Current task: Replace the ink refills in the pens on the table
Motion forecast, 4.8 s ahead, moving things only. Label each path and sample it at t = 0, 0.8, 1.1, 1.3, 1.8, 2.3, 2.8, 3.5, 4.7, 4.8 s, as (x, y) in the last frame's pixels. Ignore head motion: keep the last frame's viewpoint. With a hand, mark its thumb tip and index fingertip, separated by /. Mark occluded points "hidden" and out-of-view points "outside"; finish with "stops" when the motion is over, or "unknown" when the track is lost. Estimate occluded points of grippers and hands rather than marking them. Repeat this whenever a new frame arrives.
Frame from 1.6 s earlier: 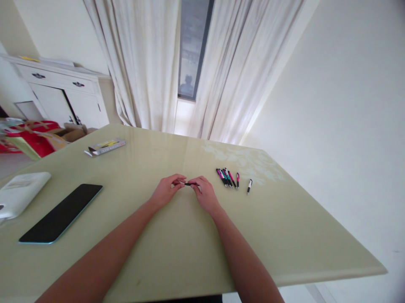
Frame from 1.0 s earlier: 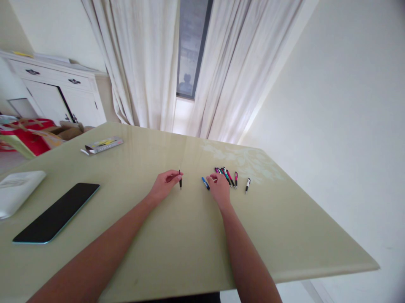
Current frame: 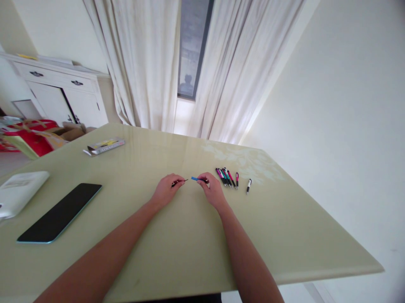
blue pen: (200, 180) (198, 183) (194, 187) (192, 187) (191, 186) (192, 186) (190, 186) (191, 181) stops
left hand: (184, 181)/(186, 182) (186, 187)/(187, 185) (187, 188)/(188, 189) (188, 189)/(188, 188) (189, 188)/(189, 188) (189, 189)/(189, 188) (188, 188)/(188, 187) (180, 175)/(182, 180) stops
right hand: (198, 180)/(198, 180) (197, 183)/(196, 184) (194, 188)/(192, 189) (194, 187)/(192, 187) (194, 186)/(193, 186) (192, 187)/(191, 186) (192, 187)/(190, 186) (196, 179)/(194, 189) (197, 177)/(193, 183) (197, 176)/(193, 182)

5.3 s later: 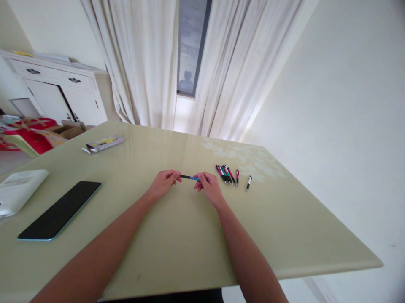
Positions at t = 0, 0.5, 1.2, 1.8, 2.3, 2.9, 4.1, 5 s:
bunch of colored pens: (227, 174) (227, 174) (227, 174) (227, 174) (227, 174) (229, 174) (212, 171) (181, 186)
left hand: (182, 174)/(181, 179) (183, 177)/(182, 182) (183, 178)/(183, 183) (185, 180)/(184, 186) (187, 187)/(187, 190) (190, 189)/(190, 191) (191, 187)/(191, 189) (194, 187)/(190, 184)
right hand: (198, 173)/(194, 179) (199, 173)/(195, 178) (202, 170)/(197, 177) (201, 170)/(197, 177) (188, 179)/(189, 182) (236, 174)/(236, 173) (211, 178)/(211, 175) (176, 198)/(172, 188)

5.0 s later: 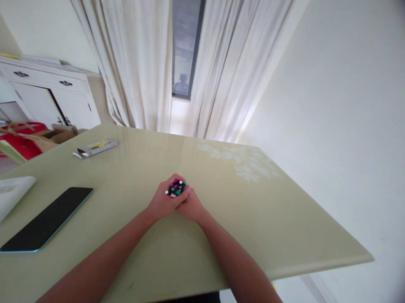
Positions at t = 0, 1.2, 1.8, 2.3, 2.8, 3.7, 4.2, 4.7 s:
left hand: (189, 189)/(185, 186) (190, 189)/(184, 182) (189, 188)/(180, 181) (191, 190)/(187, 182) (193, 197)/(188, 179) (190, 192)/(183, 169) (190, 192)/(193, 175) (185, 187)/(187, 171)
right hand: (171, 201)/(167, 191) (171, 202)/(168, 184) (168, 205)/(169, 179) (168, 203)/(167, 186) (174, 198)/(171, 190) (171, 197)/(165, 189) (171, 196)/(166, 193) (169, 200)/(168, 195)

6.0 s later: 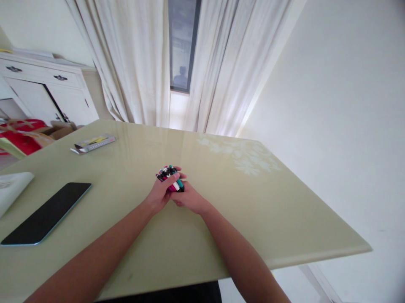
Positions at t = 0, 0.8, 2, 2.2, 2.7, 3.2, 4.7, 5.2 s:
bunch of colored pens: (171, 178) (141, 164) (137, 158) (137, 157) (139, 157) (141, 160) (141, 160) (135, 161)
teal pen: hidden hidden hidden hidden (150, 164) (154, 166) (152, 161) (161, 165)
left hand: (181, 175)/(179, 173) (157, 159)/(147, 162) (156, 153)/(144, 154) (152, 154)/(136, 152) (152, 152)/(133, 149) (155, 155)/(138, 152) (147, 155)/(136, 150) (158, 165)/(158, 159)
right hand: (168, 197)/(169, 193) (180, 180)/(181, 180) (180, 181)/(180, 181) (180, 182)/(180, 181) (179, 183)/(179, 182) stops

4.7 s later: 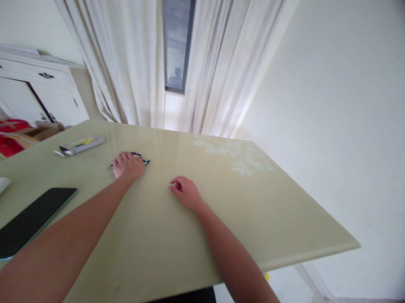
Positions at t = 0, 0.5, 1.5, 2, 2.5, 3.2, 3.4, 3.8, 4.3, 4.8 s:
teal pen: (145, 163) (153, 167) (174, 177) (175, 177) (175, 178) (176, 179) (177, 179) (177, 178) (176, 179) (186, 172)
left hand: (139, 157)/(128, 152) (150, 166)/(151, 160) (167, 177)/(170, 176) (170, 178)/(168, 180) (170, 178)/(167, 182) (171, 180)/(170, 183) (172, 181)/(171, 184) (172, 181)/(172, 183) (170, 179)/(167, 188) (165, 178)/(166, 180)
right hand: (171, 187)/(171, 185) (171, 187)/(171, 185) (184, 177)/(183, 178) (186, 174)/(185, 178) (186, 174)/(184, 178) (185, 175)/(184, 180) (185, 175)/(184, 181) (185, 175)/(183, 180) (185, 175)/(183, 179) (193, 168)/(190, 172)

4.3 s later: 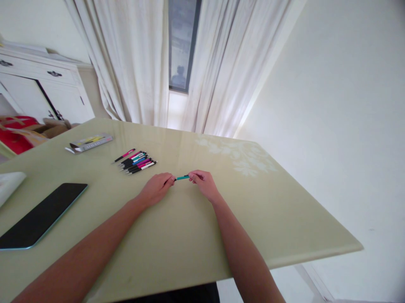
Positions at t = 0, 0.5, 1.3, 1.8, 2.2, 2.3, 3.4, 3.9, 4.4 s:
teal pen: (183, 178) (192, 171) (216, 169) stops
black pen grip section: (172, 180) (169, 177) (168, 180) (167, 182) (166, 180) (168, 182) (170, 182) (170, 178) (202, 172)
thin ink refill: hidden (175, 174) (180, 179) (179, 182) (198, 172) (193, 174) (188, 178) stops
left hand: (175, 177)/(173, 186) (171, 176)/(172, 178) (177, 180)/(174, 185) (179, 182)/(177, 186) (176, 178)/(173, 183) (178, 181)/(176, 184) (179, 183)/(180, 182) (178, 178)/(177, 178) (177, 180)/(179, 181)
right hand: (190, 174)/(188, 178) (198, 167)/(195, 171) (218, 172)/(217, 173) (181, 183)/(180, 185) (203, 173)/(203, 176) (197, 177)/(198, 181) (196, 176)/(196, 177) (177, 180)/(177, 183) (204, 175)/(205, 175)

